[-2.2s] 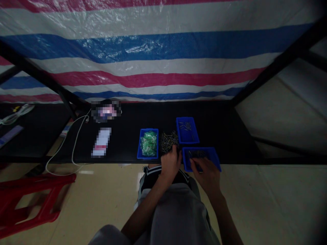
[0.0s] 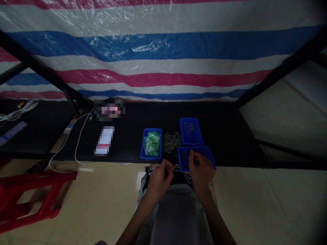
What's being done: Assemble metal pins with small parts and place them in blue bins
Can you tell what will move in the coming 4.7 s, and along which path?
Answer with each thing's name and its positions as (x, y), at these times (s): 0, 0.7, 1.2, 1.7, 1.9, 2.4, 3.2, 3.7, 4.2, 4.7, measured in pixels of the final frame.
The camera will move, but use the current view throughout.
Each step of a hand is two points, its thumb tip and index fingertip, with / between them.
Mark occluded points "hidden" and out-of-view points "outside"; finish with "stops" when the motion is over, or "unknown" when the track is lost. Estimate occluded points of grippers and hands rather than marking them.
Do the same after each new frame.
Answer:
thin metal pin: (175, 166) (176, 166) (176, 164) (171, 163) (170, 164) (170, 166) (194, 131) hidden hidden hidden
left hand: (171, 169)/(173, 169) (172, 168)/(173, 169) (173, 166)/(173, 167) (169, 163)/(169, 164) (168, 165)/(168, 164) (168, 165)/(170, 164) (175, 167)/(179, 165) (169, 163)/(172, 168) (165, 160)/(168, 164) (166, 161)/(165, 154)
right hand: (192, 152)/(192, 154) (195, 149)/(196, 152) (194, 152)/(194, 155) (173, 166)/(171, 162) (172, 166)/(171, 163) (172, 166)/(171, 164) (197, 132)/(196, 132) (172, 153)/(170, 153) (168, 148)/(165, 147) (169, 153)/(168, 153)

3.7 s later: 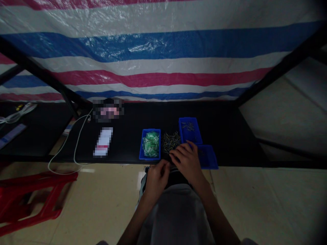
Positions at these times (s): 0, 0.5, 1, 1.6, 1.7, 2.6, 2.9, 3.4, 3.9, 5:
thin metal pin: hidden hidden (165, 155) (173, 162) (172, 163) (169, 152) (177, 156) (174, 145) (169, 153) (173, 149)
left hand: (168, 164)/(171, 169) (164, 161)/(167, 165) (165, 161)/(164, 155) (173, 164)/(175, 163) (173, 165)/(175, 164) (170, 154)/(173, 152) (166, 154)/(168, 152) (167, 144)/(170, 146) (169, 154)/(171, 154) (173, 150)/(177, 149)
right hand: (171, 153)/(169, 153) (167, 149)/(165, 148) (167, 154)/(167, 154) (175, 164)/(174, 163) (176, 164)/(174, 164) (173, 158)/(169, 158) (182, 159)/(179, 157) (180, 147)/(178, 143) (171, 155)/(168, 153) (175, 151)/(172, 151)

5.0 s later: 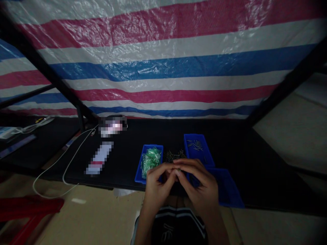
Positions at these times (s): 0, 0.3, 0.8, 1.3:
thin metal pin: (177, 168) (170, 172) (203, 151) hidden
left hand: (177, 169)/(182, 168) (170, 174)/(175, 172) (139, 172)/(142, 169) (130, 166)/(130, 161)
right hand: (178, 170)/(174, 170) (174, 174)/(168, 173) (205, 154)/(206, 150) (218, 168)/(215, 164)

